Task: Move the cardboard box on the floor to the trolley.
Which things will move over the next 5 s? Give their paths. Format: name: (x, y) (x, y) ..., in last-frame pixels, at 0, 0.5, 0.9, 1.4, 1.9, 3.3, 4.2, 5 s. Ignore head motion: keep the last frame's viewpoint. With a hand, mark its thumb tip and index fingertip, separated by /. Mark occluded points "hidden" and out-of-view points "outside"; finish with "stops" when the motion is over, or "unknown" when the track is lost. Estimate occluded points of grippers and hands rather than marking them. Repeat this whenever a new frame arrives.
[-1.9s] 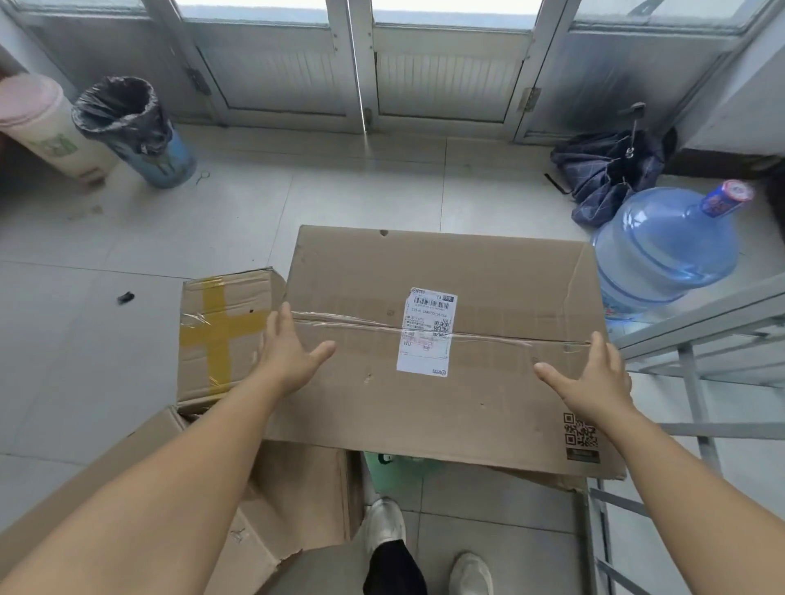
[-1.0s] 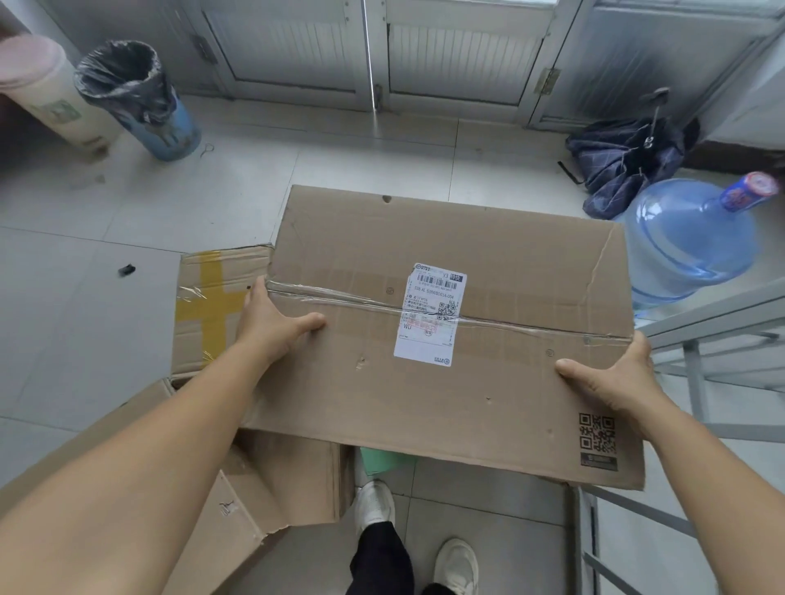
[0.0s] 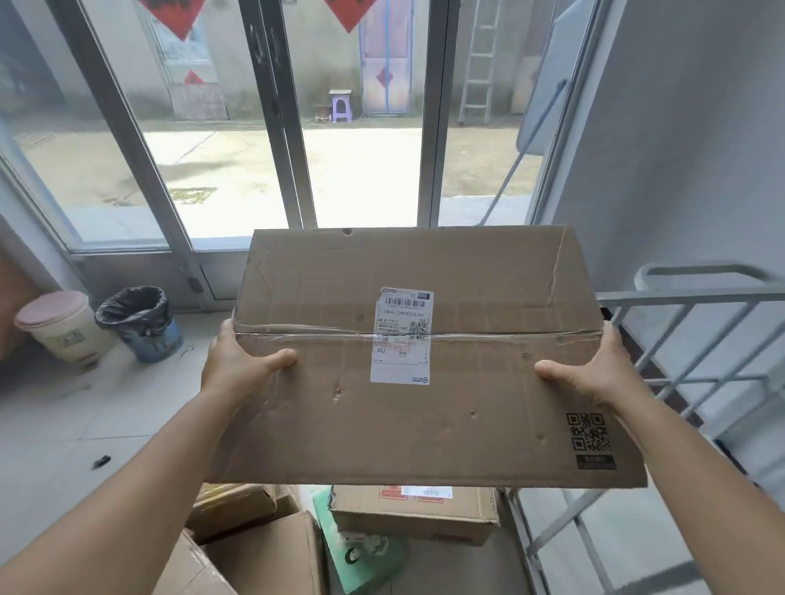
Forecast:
wide cardboard box with white label and QR code: (420, 346) (553, 329) outside outside outside outside outside outside
left hand: (294, 352)/(251, 323) (380, 301)/(333, 262) (583, 287)/(510, 240) outside outside outside outside outside
right hand: (536, 368)/(589, 327) (755, 399)/outside outside unknown

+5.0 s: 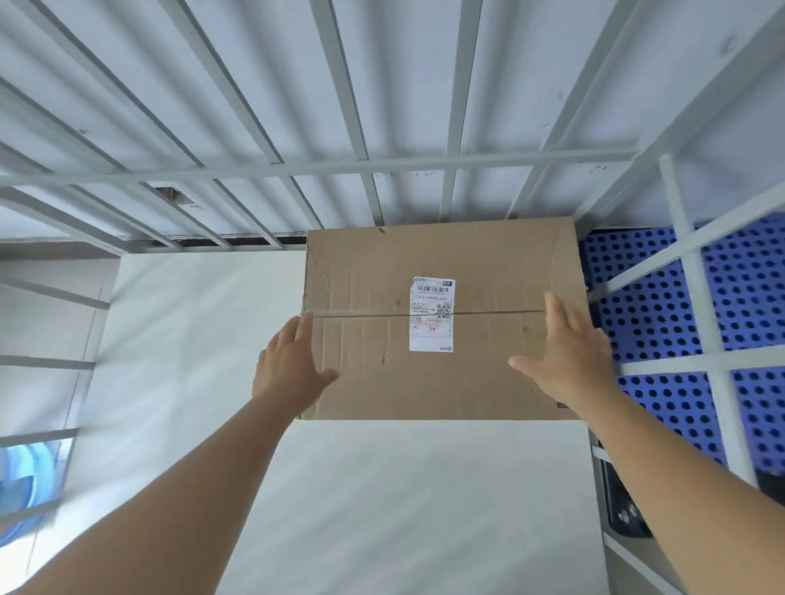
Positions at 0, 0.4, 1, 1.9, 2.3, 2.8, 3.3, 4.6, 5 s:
left hand: (337, 368)/(305, 307) (260, 441)/(208, 341) unknown
right hand: (509, 351)/(556, 286) (429, 430)/(472, 311) unknown

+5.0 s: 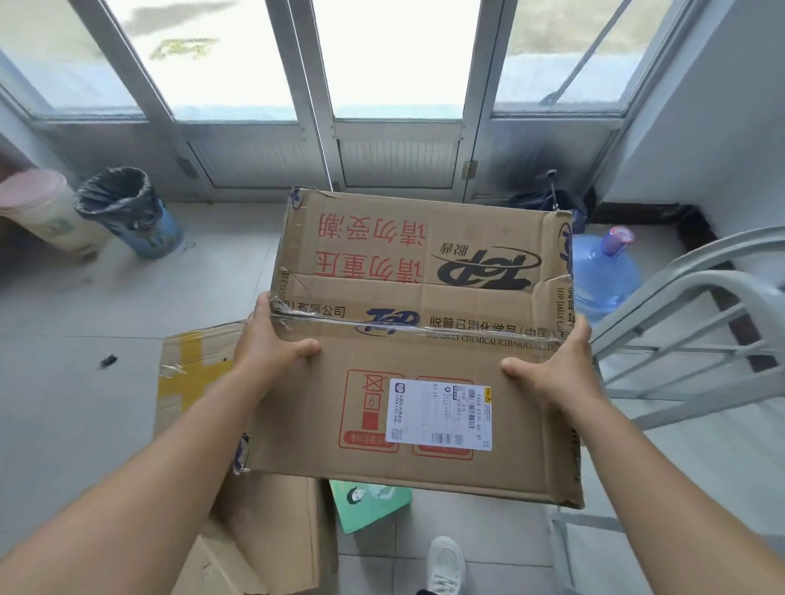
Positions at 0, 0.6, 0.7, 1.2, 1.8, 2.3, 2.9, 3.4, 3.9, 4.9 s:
cardboard box with red print and TOP logo: (417, 337) (513, 331) (623, 342) hidden hidden outside outside outside outside outside
left hand: (324, 344)/(286, 301) (229, 269)/(168, 136) (254, 249)/(174, 72) unknown
right hand: (503, 358)/(573, 310) outside unknown

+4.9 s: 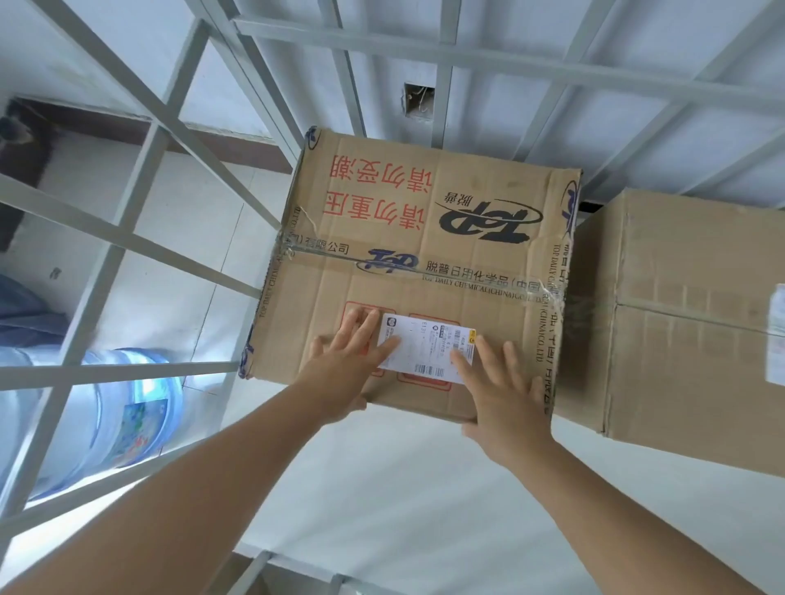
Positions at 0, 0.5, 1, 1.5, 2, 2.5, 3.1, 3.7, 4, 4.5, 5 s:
cardboard box with red print and TOP logo: (415, 272) (432, 273) stops
left hand: (367, 400)/(394, 329) (381, 384)/(389, 307) (250, 533)/(190, 335) unknown
right hand: (463, 417)/(455, 344) (477, 409)/(484, 322) (447, 530)/(447, 307) unknown

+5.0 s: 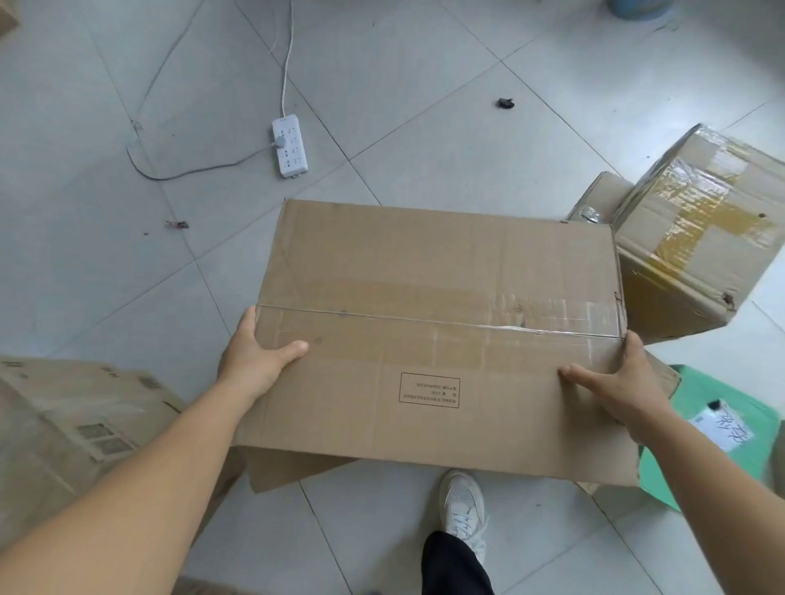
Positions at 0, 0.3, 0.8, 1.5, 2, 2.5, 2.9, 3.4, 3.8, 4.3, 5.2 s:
plain cardboard box with small rectangular stamp: (439, 337) (435, 337) (494, 580) hidden hidden hidden hidden hidden hidden hidden outside
left hand: (306, 341)/(250, 305) (274, 340)/(211, 291) (65, 422)/outside unknown
right hand: (562, 367)/(611, 334) (589, 385)/(667, 342) outside unknown

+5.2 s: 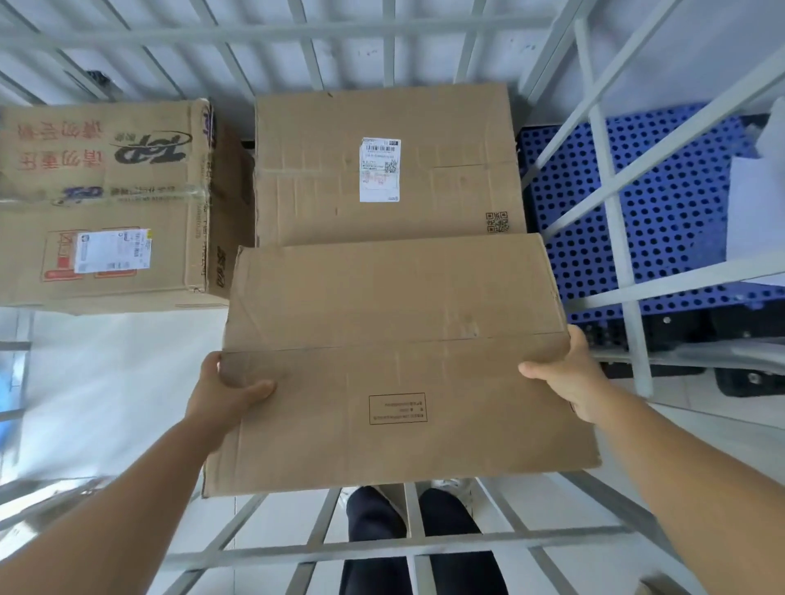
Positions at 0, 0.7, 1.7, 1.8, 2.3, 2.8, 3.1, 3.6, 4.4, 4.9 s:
plain cardboard box with small rectangular stamp: (397, 362) (409, 359) (403, 474) (403, 474) (403, 474) hidden hidden hidden hidden hidden
left hand: (278, 388)/(237, 359) (311, 395)/(276, 370) (29, 539)/outside outside unknown
right hand: (518, 368)/(563, 327) (507, 379)/(558, 340) (344, 420)/(317, 262) (244, 514)/(171, 299) unknown

